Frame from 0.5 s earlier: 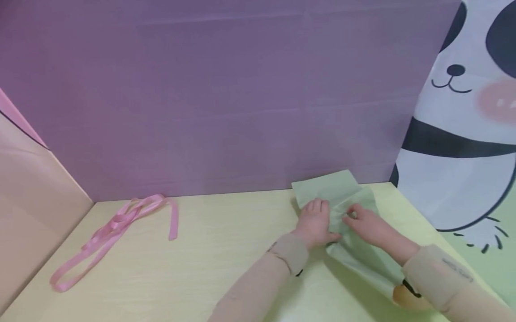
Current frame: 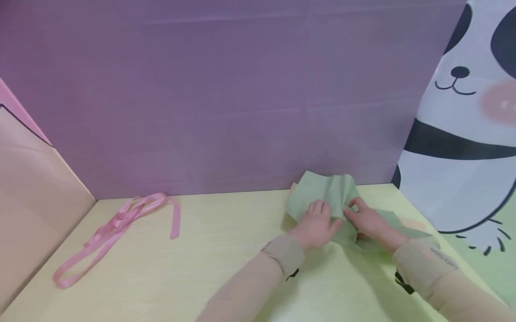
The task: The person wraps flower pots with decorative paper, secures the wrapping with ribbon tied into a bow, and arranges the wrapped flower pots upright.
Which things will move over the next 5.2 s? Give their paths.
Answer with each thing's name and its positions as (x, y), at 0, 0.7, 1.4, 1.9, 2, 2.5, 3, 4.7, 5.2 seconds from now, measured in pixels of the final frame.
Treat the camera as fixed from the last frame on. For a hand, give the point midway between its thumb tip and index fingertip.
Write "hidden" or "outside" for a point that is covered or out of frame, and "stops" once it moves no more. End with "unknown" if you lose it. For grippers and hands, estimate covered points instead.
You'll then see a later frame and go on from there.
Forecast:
green wrapping paper: (347, 224) (343, 218) (340, 213) (335, 214) (326, 215) (290, 218) (278, 218) (281, 216) (284, 216)
small flower pot with red and white flowers: hidden hidden hidden (314, 184) (306, 184) (270, 188) (257, 190) (262, 188) (262, 188)
left hand: (335, 214) (331, 200) (331, 200) (322, 201) (315, 202) (280, 208) (263, 210) (277, 219) (284, 224)
right hand: (347, 208) (344, 205) (343, 202) (335, 203) (327, 204) (292, 208) (276, 207) (289, 202) (341, 207)

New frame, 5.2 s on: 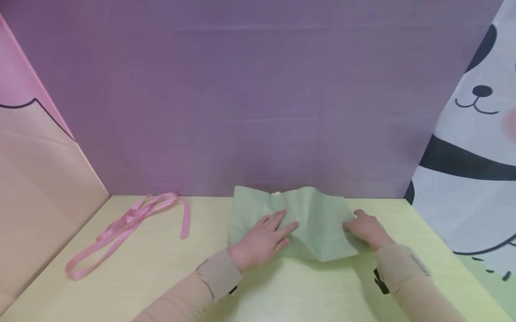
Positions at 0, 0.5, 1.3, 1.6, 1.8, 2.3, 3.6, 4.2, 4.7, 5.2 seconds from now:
green wrapping paper: (294, 224) (297, 224) (303, 226) (304, 223) (305, 223) (305, 224) (310, 223) (318, 223) stops
right hand: (352, 218) (346, 210) (284, 213) (280, 218) (275, 220) (274, 218) (272, 225) (271, 227) (273, 225) (278, 204)

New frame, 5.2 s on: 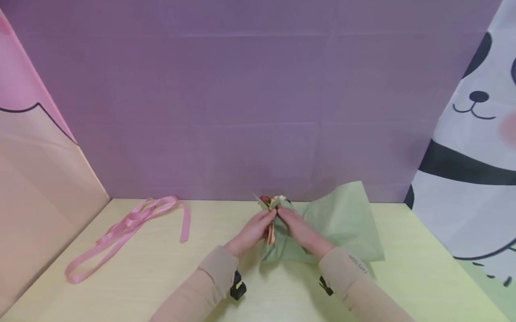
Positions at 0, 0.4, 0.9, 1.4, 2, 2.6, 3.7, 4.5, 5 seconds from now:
small flower pot with red and white flowers: (272, 200) (272, 200) (272, 200) (272, 200) (272, 200) (272, 200) (276, 200) (283, 199) (272, 199)
left hand: (279, 215) (283, 219) (284, 213) (284, 215) (296, 226) (293, 226) (289, 229) (297, 237) (301, 237)
right hand: (277, 207) (287, 198) (294, 199) (297, 192) (305, 191) (301, 204) unknown

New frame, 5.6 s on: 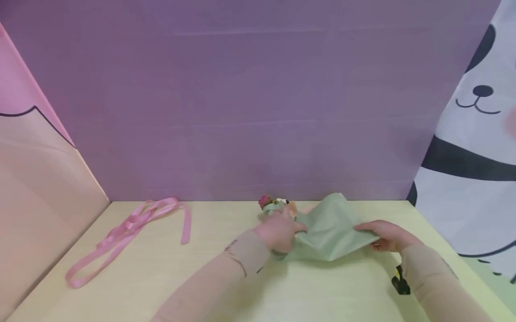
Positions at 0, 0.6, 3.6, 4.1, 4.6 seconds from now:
green wrapping paper: (324, 232) (325, 233) (309, 221) (303, 222) (298, 222)
small flower pot with red and white flowers: (272, 202) (272, 202) (282, 196) (283, 196) hidden

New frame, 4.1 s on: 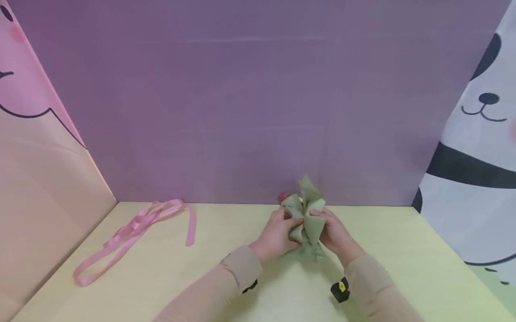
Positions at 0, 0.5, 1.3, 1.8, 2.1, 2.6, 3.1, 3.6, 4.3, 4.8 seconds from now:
green wrapping paper: (307, 225) (302, 225) (293, 225) stops
left hand: (304, 231) (300, 231) (282, 215) (281, 199) (275, 193) (290, 219) (294, 230) stops

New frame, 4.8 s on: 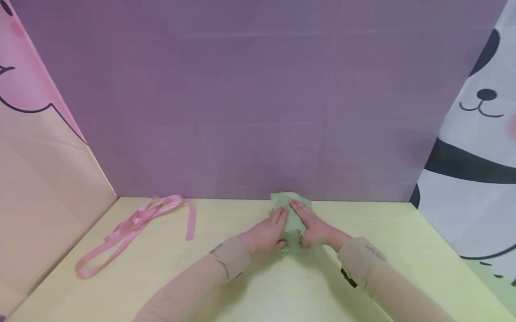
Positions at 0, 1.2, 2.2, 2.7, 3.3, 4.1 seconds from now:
green wrapping paper: (293, 224) (292, 224) (289, 223) (290, 226) (283, 240) (279, 241)
left hand: (288, 226) (290, 219) (282, 219) (282, 221) (274, 236) (267, 241)
right hand: (300, 222) (300, 222) (297, 209) (301, 214) (293, 226) (275, 237)

